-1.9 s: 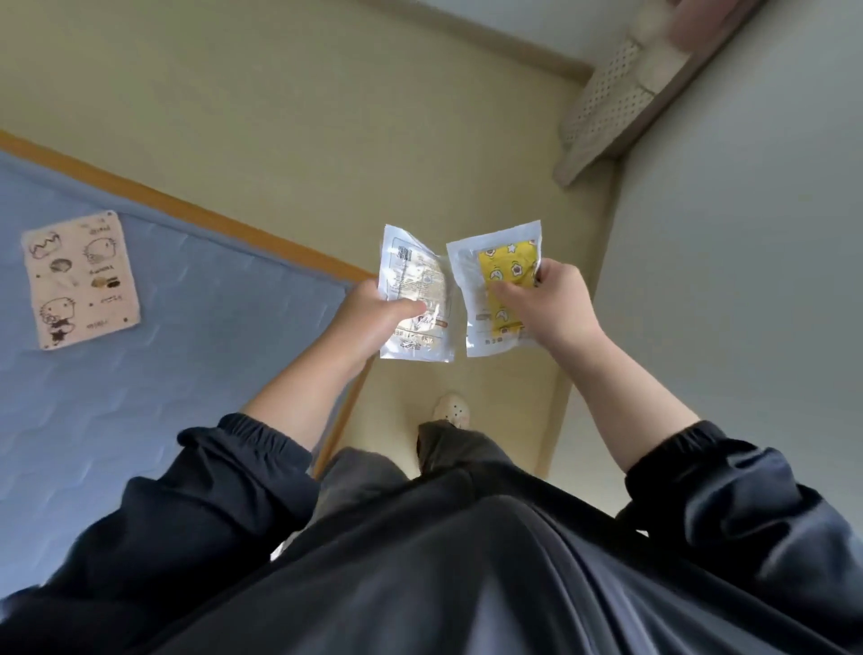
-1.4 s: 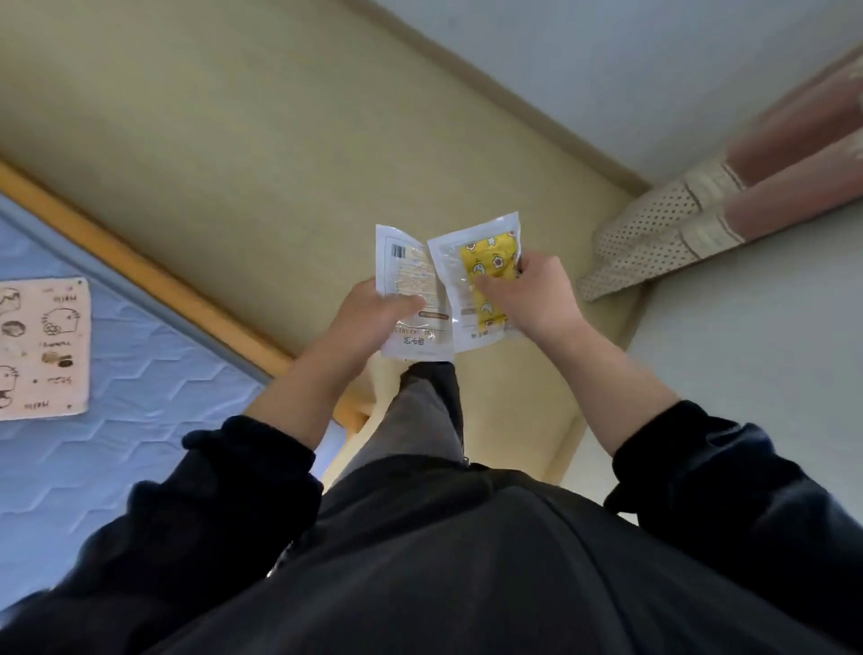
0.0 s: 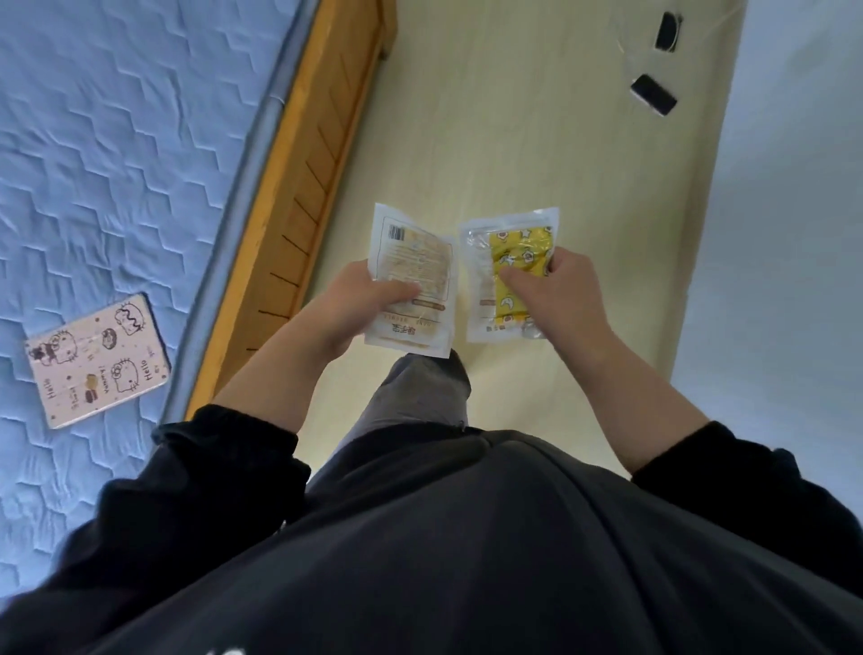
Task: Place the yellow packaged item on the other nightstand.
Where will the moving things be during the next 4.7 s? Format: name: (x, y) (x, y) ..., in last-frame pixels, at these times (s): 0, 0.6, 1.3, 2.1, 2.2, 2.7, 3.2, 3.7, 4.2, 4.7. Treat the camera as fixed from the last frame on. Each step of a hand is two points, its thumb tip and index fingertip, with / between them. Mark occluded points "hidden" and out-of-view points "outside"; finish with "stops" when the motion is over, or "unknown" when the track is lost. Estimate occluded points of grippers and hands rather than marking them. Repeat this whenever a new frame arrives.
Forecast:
yellow packet with printed white back: (413, 281) outside outside outside outside outside outside outside outside outside
yellow patterned packet: (512, 275) outside outside outside outside outside outside outside outside outside
left hand: (418, 288)/(424, 275) outside outside outside outside outside outside outside outside outside
right hand: (504, 271)/(517, 282) outside outside outside outside outside outside outside outside outside

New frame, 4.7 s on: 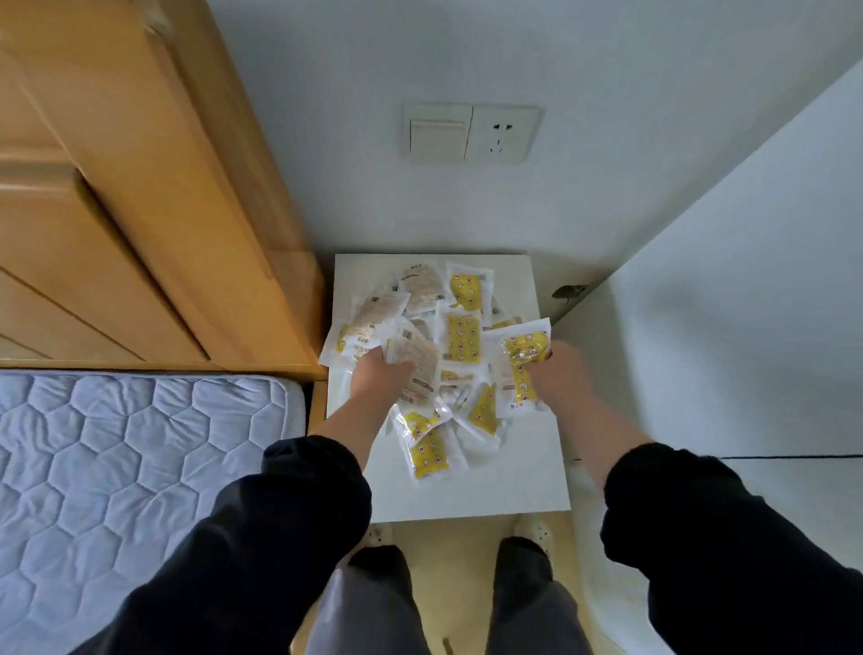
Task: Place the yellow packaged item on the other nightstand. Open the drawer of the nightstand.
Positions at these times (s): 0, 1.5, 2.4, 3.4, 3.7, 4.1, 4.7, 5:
yellow packet with printed white back: (414, 365) (437, 375) (434, 365) (429, 384) stops
yellow patterned packet: (522, 363) (482, 330) (483, 324) (514, 371) stops
left hand: (406, 363)/(401, 361) (440, 372)/(416, 335) (435, 359)/(415, 327) (435, 491)/(436, 464) (437, 545)/(456, 545) (385, 549)/(363, 535) (434, 517)/(421, 501) (463, 510)/(434, 498)
right hand: (533, 369)/(533, 371) (470, 348)/(479, 319) (469, 344)/(477, 316) (499, 480)/(496, 451) (527, 532)/(513, 539) (535, 522)/(550, 498) (538, 513)/(548, 520) (544, 514)/(549, 522)

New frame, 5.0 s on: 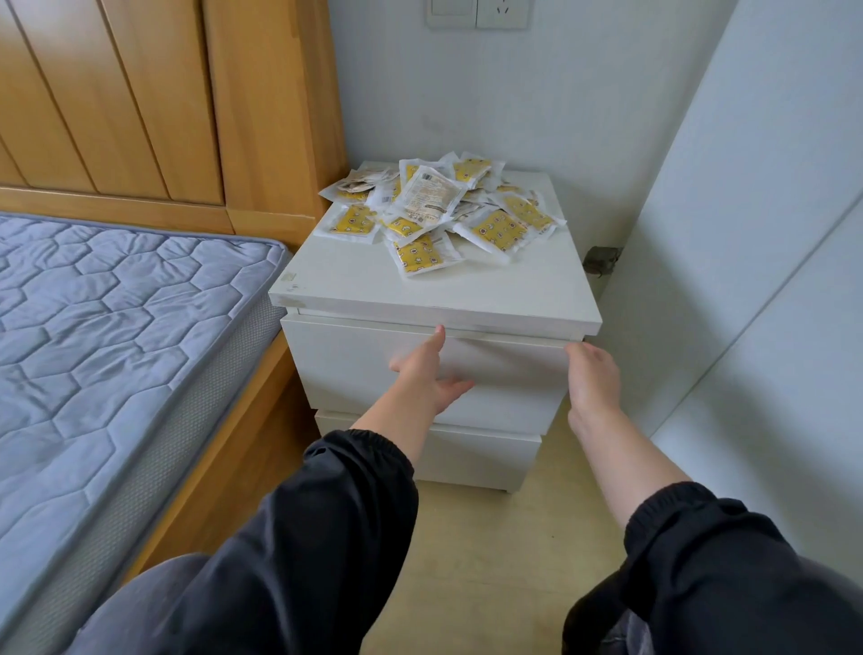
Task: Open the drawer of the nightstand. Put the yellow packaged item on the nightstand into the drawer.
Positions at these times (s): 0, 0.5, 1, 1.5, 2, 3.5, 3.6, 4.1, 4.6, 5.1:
white nightstand top drawer: (426, 377) (423, 383) (433, 384) (425, 407) (421, 489) (446, 546) stops
left hand: (450, 319)/(419, 352) (447, 333)/(424, 372) (429, 365)/(434, 324) (442, 365)/(434, 346) (439, 461)/(426, 451) (341, 405)/(340, 377) (358, 394)/(362, 364) (407, 303)/(416, 275) (420, 269)/(419, 231) (431, 267)/(422, 228)
right hand: (568, 353)/(575, 355) (575, 369)/(596, 374) (503, 371)/(511, 339) (498, 376)/(511, 367) (481, 460)/(514, 456) (532, 414)/(535, 405) (523, 403)/(525, 391) (533, 287)/(523, 284) (500, 253)/(507, 230) (469, 261)/(496, 229)

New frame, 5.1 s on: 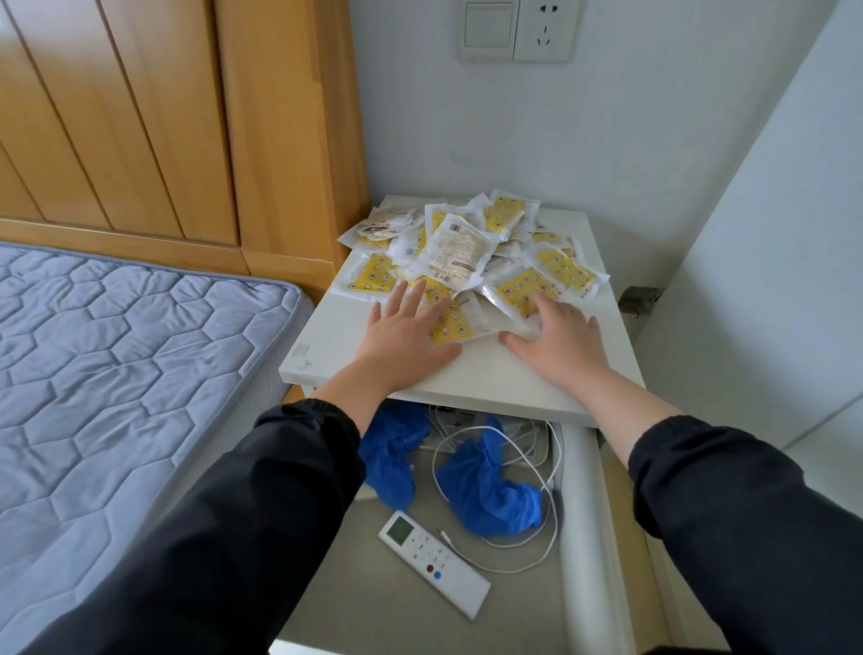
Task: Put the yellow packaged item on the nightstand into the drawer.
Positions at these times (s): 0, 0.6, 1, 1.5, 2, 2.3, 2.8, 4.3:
yellow patterned packet: (565, 270) (565, 270) (565, 270) (565, 270) (565, 270) (565, 270) (542, 264) (380, 273)
yellow patterned packet: (453, 321) (451, 337) (437, 354) (430, 350) (432, 332) (410, 311) hidden hidden
yellow patterned packet: (525, 292) (513, 327) (532, 361) (541, 363) (470, 323) (455, 300) (424, 288) hidden
left hand: (458, 340)/(449, 291) (441, 359)/(456, 337) (437, 356)/(414, 346) (438, 357)/(409, 345) (448, 296)/(459, 314) (433, 311)/(431, 293) (405, 297)/(414, 286) (379, 270)/(387, 259)
right hand: (500, 331)/(531, 291) (524, 362)/(517, 312) (513, 403)/(525, 347) (560, 378)/(535, 349) (527, 351)/(476, 326) (544, 286)/(529, 263) (527, 274)/(549, 280) (473, 250)/(505, 237)

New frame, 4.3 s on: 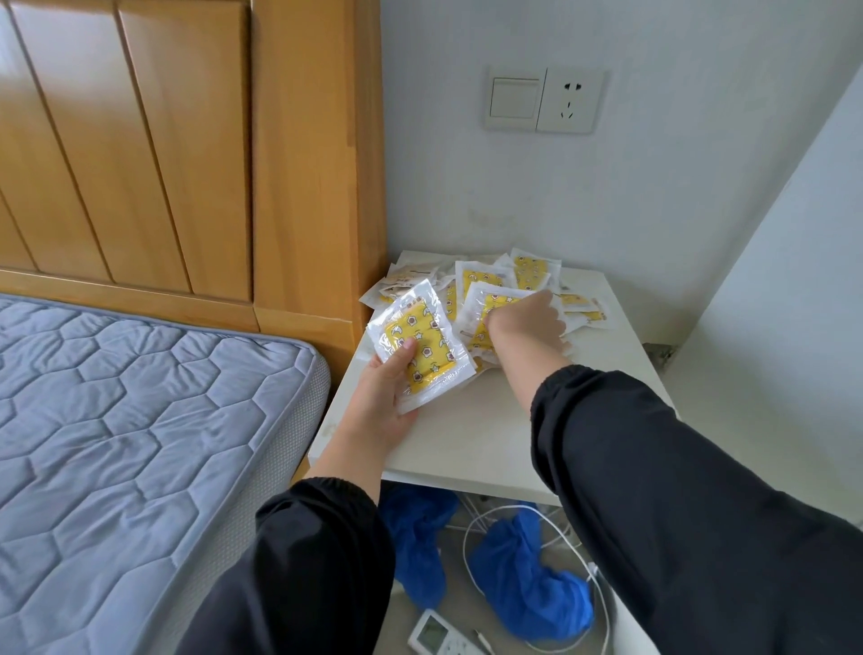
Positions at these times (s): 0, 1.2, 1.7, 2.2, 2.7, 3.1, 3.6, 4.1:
yellow packet with printed white back: (496, 316) (583, 398) (604, 511) outside outside (512, 630) (427, 651) outside
yellow patterned packet: (421, 346) (472, 410) (497, 540) (404, 600) (402, 567) (397, 595) (387, 575) (387, 561)
white remote control: (444, 639) (444, 639) (444, 639) (444, 639) (484, 636) (526, 571) (488, 624) (488, 624)
blue sock: (527, 581) (527, 581) (527, 581) (527, 581) (529, 575) (566, 549) (541, 578) (541, 578)
white charging cable: (535, 578) (535, 578) (535, 578) (535, 578) (543, 558) (579, 545) (557, 577) (557, 577)
left hand: (418, 341)/(425, 328) (474, 407)/(480, 392) (502, 537)/(504, 515) (416, 604)/(398, 559) (410, 564)/(389, 524) (404, 581)/(386, 545) (390, 561)/(375, 551) (391, 548)/(374, 520)
right hand: (506, 315)/(537, 301) (578, 401)/(573, 392) (574, 501)/(577, 487) outside/(544, 653) outside (502, 624)/(506, 605) (439, 637)/(436, 631) outside

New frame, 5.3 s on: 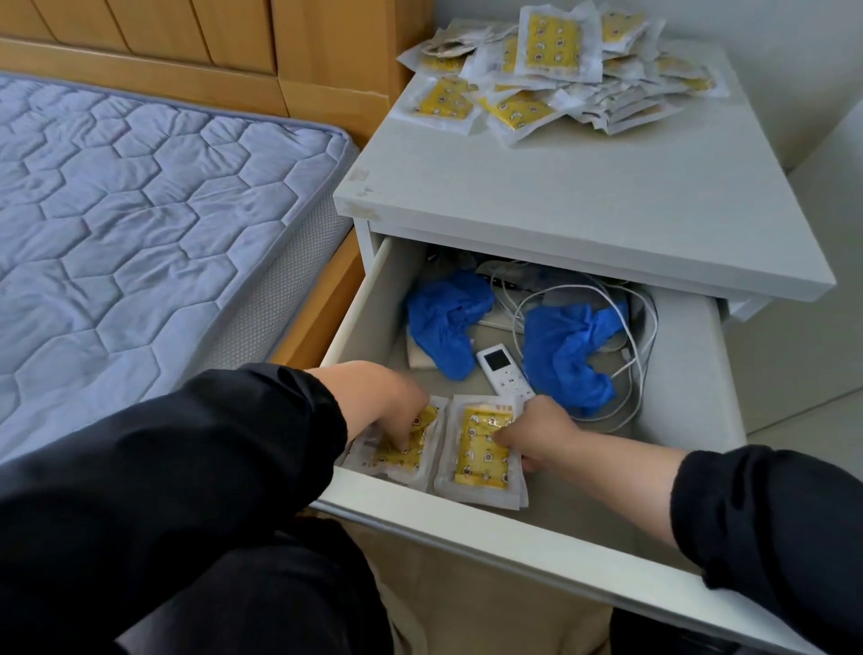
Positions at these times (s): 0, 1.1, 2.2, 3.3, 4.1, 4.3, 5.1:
yellow packet with printed white back: (483, 448) (470, 487) hidden hidden hidden hidden hidden
yellow patterned packet: (405, 440) (396, 468) hidden hidden hidden hidden hidden
yellow patterned packet: (519, 111) (519, 111) (519, 111) (519, 111) (530, 155) (524, 124) (462, 140)
yellow patterned packet: hidden hidden hidden (517, 47) (558, 133) (552, 108) (463, 119)
left hand: (408, 449)/(410, 421) (429, 460)/(409, 431) (533, 153)/(518, 75) (471, 103)/(451, 71) (472, 111)/(485, 111) (485, 101)/(488, 100) (448, 107)/(452, 90)
right hand: (493, 437)/(503, 428) (467, 454)/(474, 398) (618, 151)/(654, 96) (539, 63)/(540, 61) (606, 174)/(564, 135) (605, 137)/(585, 100) (539, 157)/(535, 114)

